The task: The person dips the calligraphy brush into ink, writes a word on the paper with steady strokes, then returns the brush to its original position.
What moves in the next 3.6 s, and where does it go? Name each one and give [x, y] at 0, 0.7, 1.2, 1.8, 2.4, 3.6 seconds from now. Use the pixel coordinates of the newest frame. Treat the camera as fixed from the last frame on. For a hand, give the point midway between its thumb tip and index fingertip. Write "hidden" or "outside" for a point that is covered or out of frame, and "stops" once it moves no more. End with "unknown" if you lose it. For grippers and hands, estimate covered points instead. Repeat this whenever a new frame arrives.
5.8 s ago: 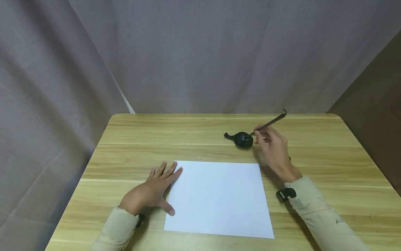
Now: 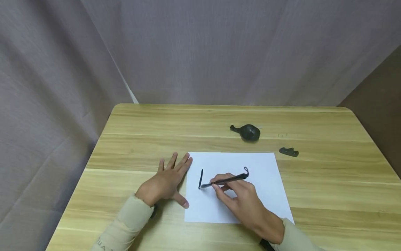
dark calligraphy brush: [224, 181] [229, 161] [228, 161] [231, 169] [234, 178] [236, 160]
right hand: [219, 182] [225, 165] [224, 165] [227, 173] [230, 181] [233, 165]

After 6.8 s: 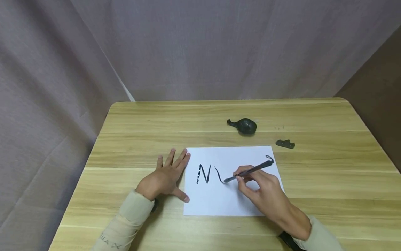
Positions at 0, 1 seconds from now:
dark calligraphy brush: [248, 172] [250, 155]
right hand: [243, 175] [247, 158]

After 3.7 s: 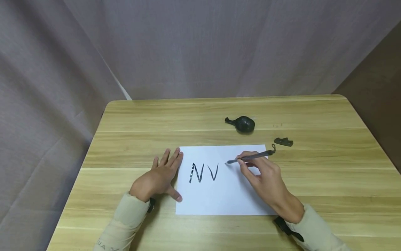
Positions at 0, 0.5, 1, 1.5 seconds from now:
dark calligraphy brush: [250, 158] [249, 160] [249, 171] [267, 162]
right hand: [246, 160] [245, 164] [245, 174] [257, 165]

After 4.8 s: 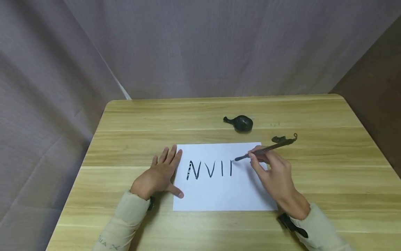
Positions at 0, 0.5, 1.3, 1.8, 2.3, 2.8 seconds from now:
dark calligraphy brush: [264, 151] [266, 151] [271, 160] [265, 163] [271, 157] [283, 153]
right hand: [257, 154] [260, 154] [264, 163] [258, 167] [262, 161] [273, 155]

